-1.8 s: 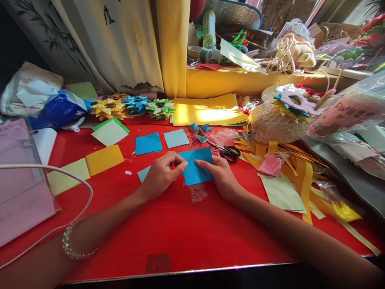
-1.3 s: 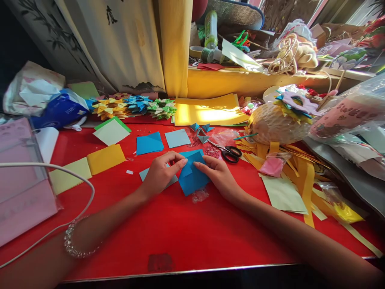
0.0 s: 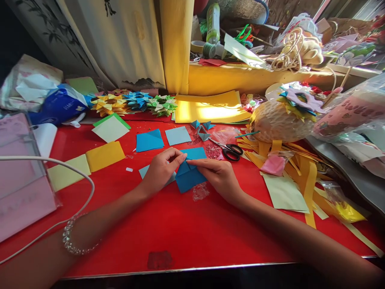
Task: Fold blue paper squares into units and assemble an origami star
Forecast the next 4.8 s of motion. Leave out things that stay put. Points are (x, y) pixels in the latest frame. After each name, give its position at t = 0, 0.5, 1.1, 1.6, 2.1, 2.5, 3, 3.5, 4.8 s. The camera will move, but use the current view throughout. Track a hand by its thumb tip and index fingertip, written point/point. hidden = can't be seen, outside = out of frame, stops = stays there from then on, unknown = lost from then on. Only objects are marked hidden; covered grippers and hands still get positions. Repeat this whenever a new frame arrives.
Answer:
blue paper square folded into a pointed unit: (190, 176) (190, 178) (190, 180) (191, 181) (191, 181) (193, 181) (204, 165) (197, 161) (196, 164)
left hand: (187, 154)/(185, 163) (190, 160)/(188, 167) (189, 159)/(186, 166) (190, 159)/(187, 165) (191, 161)/(187, 166) (191, 162)/(186, 167) (192, 165)/(187, 169) (191, 160)/(185, 166) (185, 152)/(181, 165)
right hand: (198, 167)/(186, 163) (194, 165)/(195, 178) (195, 165)/(192, 174) (196, 166)/(196, 175) (194, 167)/(195, 175) (194, 165)/(195, 171) (205, 152)/(201, 155) (195, 166)/(193, 168) (193, 168)/(198, 174)

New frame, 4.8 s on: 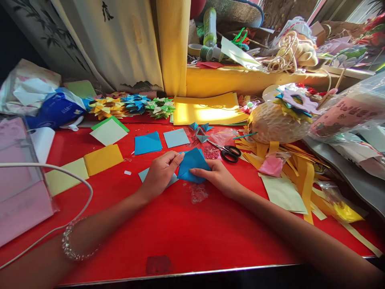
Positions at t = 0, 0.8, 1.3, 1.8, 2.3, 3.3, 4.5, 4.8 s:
blue paper square folded into a pointed unit: (194, 166) (192, 169) (191, 170) (190, 172) (190, 170) (188, 175) (190, 178) (191, 173)
left hand: (183, 155)/(179, 168) (186, 159)/(184, 168) (185, 158)/(186, 167) (185, 157)/(190, 159) (186, 157)/(190, 161) (187, 158)/(187, 166) (190, 163)/(188, 167) (187, 160)/(184, 168)
right hand: (191, 171)/(196, 176) (199, 161)/(191, 154) (200, 165)/(188, 159) (198, 167)/(188, 162) (202, 165)/(190, 157) (198, 173)/(186, 166) (194, 166)/(202, 177) (196, 163)/(201, 171)

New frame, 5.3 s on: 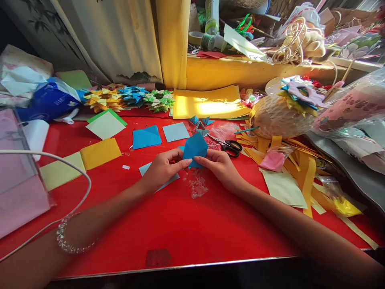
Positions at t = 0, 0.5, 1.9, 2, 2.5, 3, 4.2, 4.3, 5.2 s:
blue paper square folded into a pointed unit: (195, 149) (192, 156) (198, 166) (198, 167) (190, 158) (193, 160) (190, 163) (193, 158) (189, 157)
left hand: (192, 161)/(189, 164) (190, 155)/(184, 159) (188, 163)/(200, 155) (189, 164)/(201, 155) (186, 154)/(187, 143) (191, 158)/(189, 155) (189, 156)/(188, 145) (189, 157)/(188, 152) (188, 155)/(187, 148)
right hand: (197, 159)/(193, 162) (193, 163)/(190, 166) (200, 151)/(194, 157) (199, 152)/(194, 157) (197, 157)/(191, 156) (199, 156)/(194, 152) (191, 165)/(193, 169) (193, 162)/(193, 165) (196, 156)/(193, 163)

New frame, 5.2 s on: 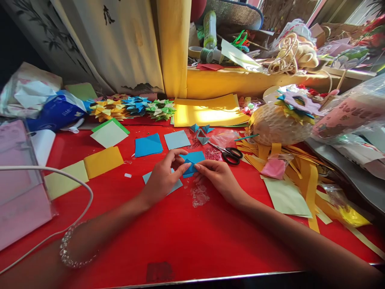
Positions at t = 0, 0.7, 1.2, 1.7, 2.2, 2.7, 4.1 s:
left hand: (189, 164)/(188, 156) (190, 164)/(188, 161) (187, 163)/(191, 162) (186, 165)/(192, 165) (188, 165)/(188, 158) (193, 171)/(195, 154) (193, 175)/(202, 162)
right hand: (197, 165)/(194, 171) (198, 164)/(198, 168) (202, 161)/(198, 159) (201, 161)/(196, 160) (198, 165)/(197, 156) (198, 164)/(197, 170) (196, 171)/(191, 174)

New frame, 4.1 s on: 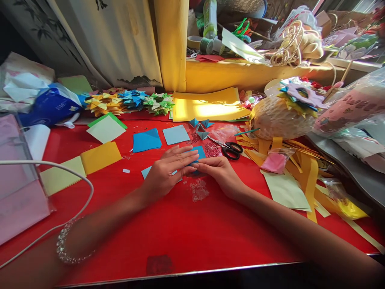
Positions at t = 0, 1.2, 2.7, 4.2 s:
blue paper square folded into a pointed unit: (193, 165) (187, 166) (187, 169) (204, 128)
left hand: (192, 170)/(202, 157) (190, 158)/(190, 158) (190, 162)/(185, 169) (173, 150)/(180, 148)
right hand: (196, 166)/(190, 169) (191, 169)/(196, 179) (190, 174)/(196, 182) (216, 123)/(219, 129)

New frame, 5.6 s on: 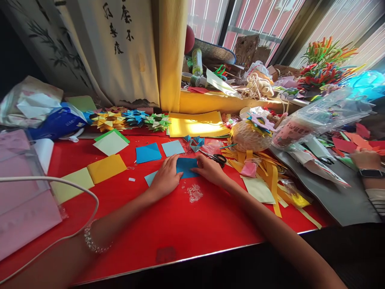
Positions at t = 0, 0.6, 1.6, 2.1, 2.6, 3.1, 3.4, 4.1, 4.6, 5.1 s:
blue paper square folded into a rectangle: (187, 167) (189, 162) (196, 161) (196, 167) (197, 172) (197, 176) (194, 176) (192, 173) (191, 175) (191, 176)
left hand: (182, 171)/(182, 156) (181, 159)/(186, 153) (181, 164)/(190, 160) (181, 167)/(190, 165) (181, 171)/(191, 168) (189, 170)/(189, 163) (189, 165)/(186, 169) (186, 162)/(188, 155) (187, 163)/(186, 161) (185, 161)/(182, 161)
right hand: (192, 169)/(196, 164) (200, 159)/(197, 162) (204, 149)/(194, 153) (195, 158)/(192, 155) (194, 163)/(193, 160) (193, 165)/(193, 167) (193, 161)/(193, 165) (192, 164)/(189, 169) stops

